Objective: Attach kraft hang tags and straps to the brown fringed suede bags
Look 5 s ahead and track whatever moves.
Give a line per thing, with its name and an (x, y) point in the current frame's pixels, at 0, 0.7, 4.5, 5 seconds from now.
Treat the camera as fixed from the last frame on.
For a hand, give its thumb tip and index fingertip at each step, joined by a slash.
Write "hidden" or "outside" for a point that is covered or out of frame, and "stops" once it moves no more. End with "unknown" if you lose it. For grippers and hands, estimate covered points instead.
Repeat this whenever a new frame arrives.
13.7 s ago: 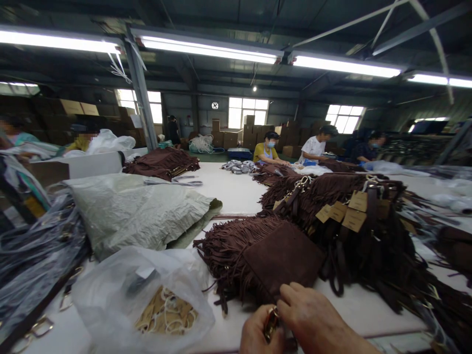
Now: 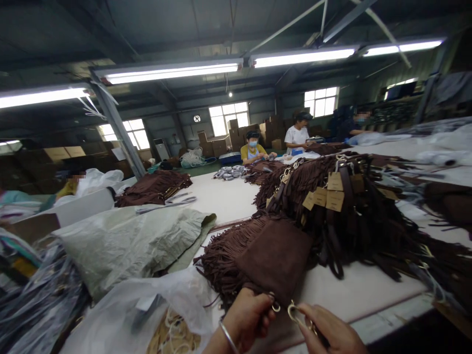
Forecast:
kraft hang tag with string: hidden hidden outside (294, 326)
left hand: (275, 298)/(273, 301) (288, 287)/(283, 292) (217, 297)/(219, 290) (293, 324)/(300, 323)

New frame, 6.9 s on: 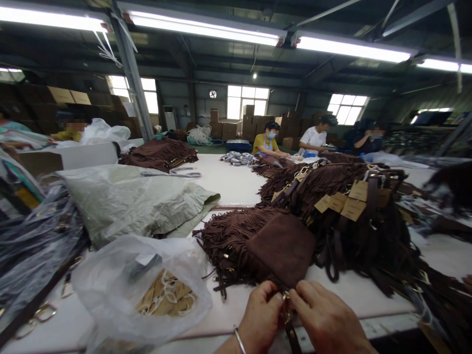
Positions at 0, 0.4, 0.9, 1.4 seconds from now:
kraft hang tag with string: (286, 299) (285, 301) (284, 300) (307, 336)
left hand: (288, 296)/(289, 294) (287, 300)/(289, 297) (274, 295)/(277, 300) (280, 299)/(279, 305)
right hand: (302, 304)/(292, 302) (297, 305)/(289, 305) (305, 307)/(290, 295) (303, 327)/(290, 302)

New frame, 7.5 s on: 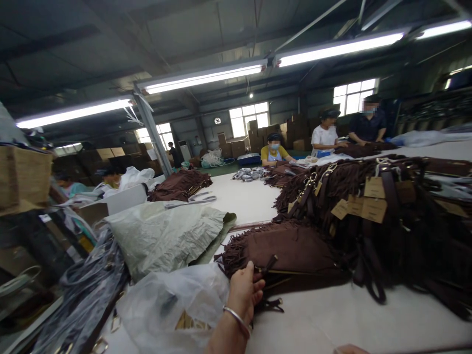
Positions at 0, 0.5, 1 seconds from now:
brown fringed suede bag: (284, 251) (294, 257) (294, 267)
left hand: (251, 262)/(255, 270) (290, 284)/(287, 294) (286, 309)/(284, 309)

